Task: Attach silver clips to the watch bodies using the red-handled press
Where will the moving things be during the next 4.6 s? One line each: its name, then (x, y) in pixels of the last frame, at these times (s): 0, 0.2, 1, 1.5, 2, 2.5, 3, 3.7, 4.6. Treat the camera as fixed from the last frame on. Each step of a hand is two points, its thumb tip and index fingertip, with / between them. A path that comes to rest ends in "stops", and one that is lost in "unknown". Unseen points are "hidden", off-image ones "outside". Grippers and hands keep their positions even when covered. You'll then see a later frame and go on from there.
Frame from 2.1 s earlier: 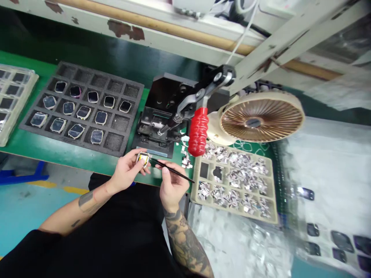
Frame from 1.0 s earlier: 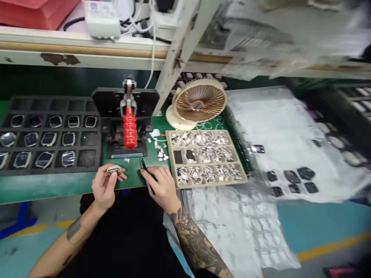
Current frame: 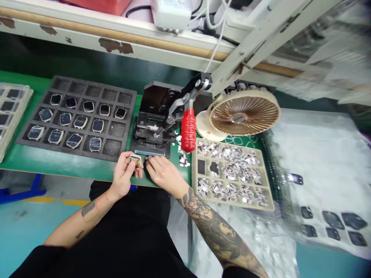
square watch body: (135, 161) (135, 161) (147, 169) (161, 180) (173, 180) (165, 181) (170, 179) (144, 159) (145, 167)
white watch back cover: hidden hidden hidden hidden hidden hidden (262, 225) (147, 172) (147, 166)
left hand: (134, 161)/(135, 157) (135, 161)/(136, 157) (148, 166)/(151, 163) (154, 178)/(159, 170) (157, 174)/(152, 167) (155, 176)/(148, 164) (161, 173)/(154, 162) (148, 165)/(146, 153) (146, 170)/(148, 167)
right hand: (149, 166)/(146, 166) (147, 165)/(147, 167) (157, 173)/(156, 175) (157, 180)/(158, 182) (200, 219)/(197, 216) (252, 237)/(254, 232) (248, 218)/(251, 216) (149, 179)/(148, 168) (154, 168)/(149, 168)

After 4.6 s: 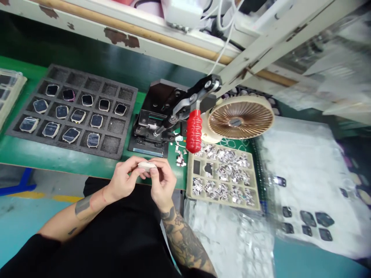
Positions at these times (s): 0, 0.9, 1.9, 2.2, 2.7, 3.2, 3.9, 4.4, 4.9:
black tweezers: (177, 181) (177, 181) (177, 181) (177, 181) (177, 181) (177, 181) (177, 181) (173, 165) (173, 176)
square watch body: (147, 166) (128, 153) (140, 148) (144, 142) (153, 132) stops
square watch body: (121, 109) (121, 109) (121, 109) (121, 109) (121, 109) (121, 109) (126, 123) (131, 138) (145, 162)
square watch body: (152, 127) (152, 127) (153, 141) (167, 160) (132, 155) (110, 143) stops
white watch back cover: (147, 164) (128, 152) (140, 148) (143, 144) (149, 138) (149, 138) hidden hidden hidden
left hand: (145, 168)/(147, 165) (128, 158)/(130, 147) (139, 153)/(141, 143) (148, 142)/(153, 140) (135, 158)/(137, 153) (111, 144)/(114, 134) (127, 111)/(124, 112) (133, 139)/(133, 134) (147, 164)/(148, 155)
right hand: (153, 167)/(148, 166) (166, 162)/(169, 153) (156, 144)/(150, 136) (171, 166)/(169, 153) (146, 165)/(141, 156) (162, 148)/(158, 141) (176, 145)/(191, 130) (175, 175)/(167, 170) (163, 174)/(162, 166)

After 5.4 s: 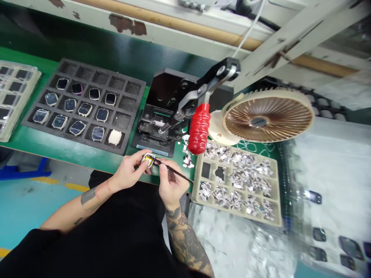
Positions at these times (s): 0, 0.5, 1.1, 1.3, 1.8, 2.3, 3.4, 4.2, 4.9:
black tweezers: (173, 171) (178, 170) (234, 140) (184, 169) (175, 168) stops
square watch body: (148, 160) (147, 157) (147, 159) (147, 157) (147, 159) (149, 160) (155, 169) (152, 167) (146, 161)
left hand: (149, 164)/(152, 153) (148, 159)/(150, 149) (148, 161)/(149, 151) (147, 161)/(147, 148) (150, 163)/(146, 156) (151, 166)/(148, 157) (156, 173)/(159, 170) (153, 169)/(149, 173) (152, 164)/(149, 147)
right hand: (161, 164)/(160, 161) (166, 165)/(165, 162) (230, 133)/(230, 124) (184, 164)/(181, 153) (227, 175)/(221, 170) (212, 190)/(210, 190) (194, 172)/(196, 171) (151, 173)/(153, 163) (179, 212)/(182, 203)

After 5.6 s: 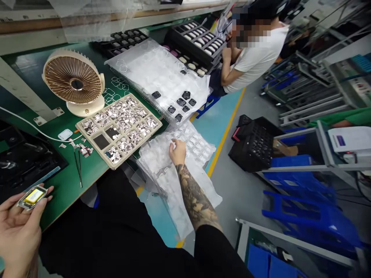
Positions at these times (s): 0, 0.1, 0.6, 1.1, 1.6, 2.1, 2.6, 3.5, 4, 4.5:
square watch body: (7, 160) (7, 160) (7, 160) (7, 160) (7, 160) (7, 160) (7, 160) (26, 164) (37, 166) outside
square watch body: (33, 197) (36, 193) (29, 198) (20, 203) (12, 208) outside outside outside outside outside
white watch back cover: hidden hidden hidden hidden hidden hidden hidden hidden (37, 166) outside
white watch back cover: hidden hidden hidden (164, 144) outside outside outside outside outside outside
right hand: (171, 145)/(170, 141) (169, 138)/(171, 134) (168, 134)/(172, 132) (163, 141)/(164, 137) (33, 203)/(13, 202) (21, 203)/(10, 196) outside (35, 167)/(25, 167) (47, 171)/(33, 159) outside

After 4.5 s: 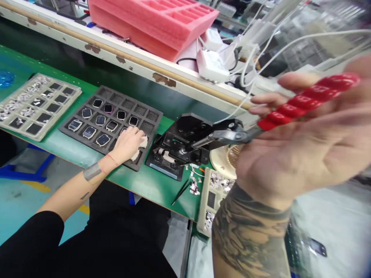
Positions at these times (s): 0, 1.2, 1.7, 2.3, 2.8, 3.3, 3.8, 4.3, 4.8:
black tweezers: (181, 191) (200, 207) (190, 201) (196, 202) (247, 228) (361, 252) (187, 196) stops
red-handled press lever: (308, 100) (217, 162) stops
square watch body: (133, 121) (138, 125) (167, 184) (166, 183) (165, 180) (165, 183) (166, 184) (168, 183) (170, 184)
left hand: (142, 140)/(144, 137) (141, 127)/(139, 122) (171, 186)/(170, 178) (170, 185)/(168, 176) (169, 183)/(166, 175) (169, 186)/(166, 174) (169, 187)/(167, 181) (170, 186)/(165, 178) (173, 186)/(169, 182)
right hand: (208, 144)/(218, 133) (194, 206)/(191, 200) (180, 194)/(178, 190) (189, 197)/(190, 193) (253, 230)/(246, 228) (359, 236)/(352, 229) (210, 207)/(202, 194) (258, 220)/(251, 212) (205, 199)/(202, 194)

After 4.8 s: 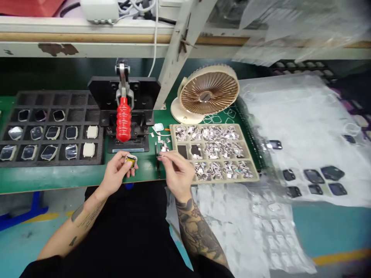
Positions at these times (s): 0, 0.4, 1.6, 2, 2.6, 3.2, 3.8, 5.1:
square watch body: (131, 160) (136, 167) (120, 162) (126, 161) (132, 162) (136, 162) (130, 159) (132, 166)
white watch back cover: hidden hidden hidden hidden hidden (271, 224) (118, 176) (132, 164)
left hand: (134, 160)/(133, 158) (141, 169)/(142, 168) (131, 164)/(122, 154) (136, 168)/(129, 148) (140, 170)/(135, 152) (140, 169)/(134, 157) (133, 170)/(132, 153) (129, 166)/(134, 162)
right hand: (164, 157)/(159, 154) (144, 163)/(139, 164) (154, 195)/(158, 183) (245, 227)/(246, 220) (259, 238)/(256, 232) (272, 218)/(274, 221) (124, 183)/(110, 176) (133, 163)/(134, 166)

